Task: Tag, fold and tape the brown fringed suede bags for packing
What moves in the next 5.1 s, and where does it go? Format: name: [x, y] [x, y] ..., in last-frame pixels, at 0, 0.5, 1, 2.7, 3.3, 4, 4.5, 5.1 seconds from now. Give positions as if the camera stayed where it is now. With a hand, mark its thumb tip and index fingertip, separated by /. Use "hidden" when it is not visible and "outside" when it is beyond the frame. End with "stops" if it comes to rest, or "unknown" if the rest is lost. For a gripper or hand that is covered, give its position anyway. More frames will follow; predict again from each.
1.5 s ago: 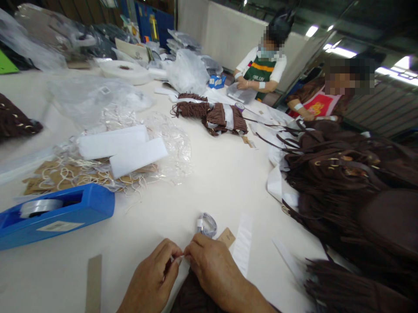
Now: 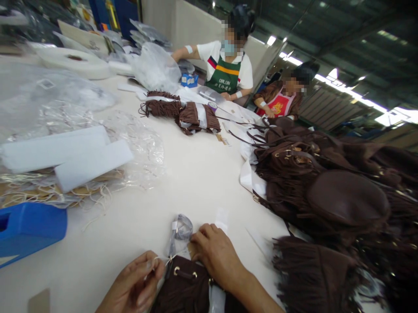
brown fringed suede bag: [189, 290] [189, 290] [189, 290] [182, 296] outside outside outside [214, 308]
brown paper hang tag with string: [193, 250] [196, 252] [172, 283] [115, 296] [127, 274] [138, 254] stops
coiled strap in clear wrap: [182, 228] [182, 228] [182, 228] [182, 228] [182, 228] [182, 228] [179, 245] [185, 262]
left hand: [156, 261]/[154, 274] [164, 264]/[172, 249] [178, 284]/[175, 277] [112, 258]/[126, 271] unknown
right hand: [199, 254]/[193, 242] [207, 254]/[197, 247] [163, 279]/[153, 276] [178, 282]/[171, 258] [185, 267]/[185, 252] [203, 299]/[201, 290] [182, 237]/[177, 232] [187, 250]/[188, 250]

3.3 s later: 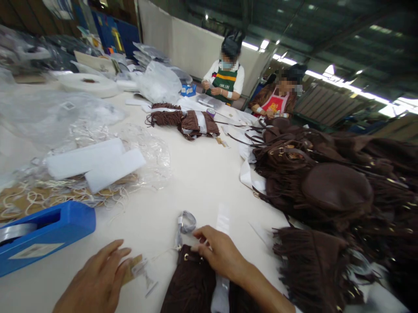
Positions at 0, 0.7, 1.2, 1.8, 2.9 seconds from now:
brown fringed suede bag: [202, 287] [219, 302] [221, 292] [221, 282] [220, 285]
brown paper hang tag with string: [146, 260] [154, 244] stops
coiled strap in clear wrap: [187, 223] [187, 223] [185, 236] [192, 250] [200, 253]
right hand: [195, 249]/[194, 238] [211, 272]/[209, 266] [191, 227]/[186, 223] [196, 237]/[197, 237] [208, 240]/[204, 240]

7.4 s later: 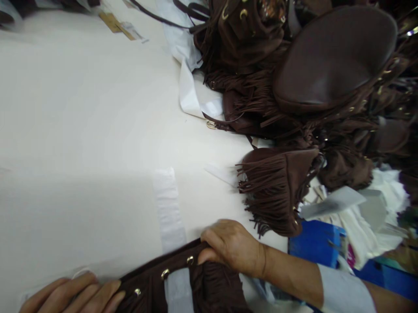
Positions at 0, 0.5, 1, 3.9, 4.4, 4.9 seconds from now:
brown fringed suede bag: [180, 285] [198, 277] [221, 301] [204, 294] [214, 295] [218, 312]
clear plastic packet with dark strap: [263, 290] [263, 290] [263, 290] [194, 263] hidden hidden
right hand: [199, 266]/[208, 246] [198, 268]/[203, 239] [270, 280]/[261, 248] [207, 272]/[193, 268] [205, 268]/[201, 281] [224, 293]/[203, 281]

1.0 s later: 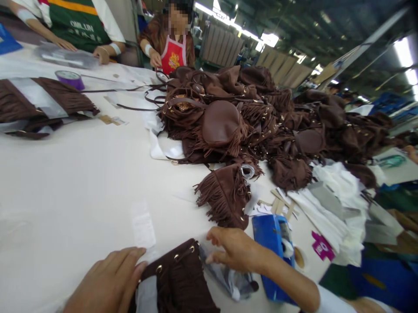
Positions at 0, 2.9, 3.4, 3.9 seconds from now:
brown fringed suede bag: [173, 283] [161, 281] [169, 281] [163, 279]
clear plastic packet with dark strap: [234, 280] [160, 268] hidden hidden
right hand: [212, 262]/[209, 242] [164, 266]/[155, 266] [164, 265]/[161, 274] [166, 264]/[155, 264]

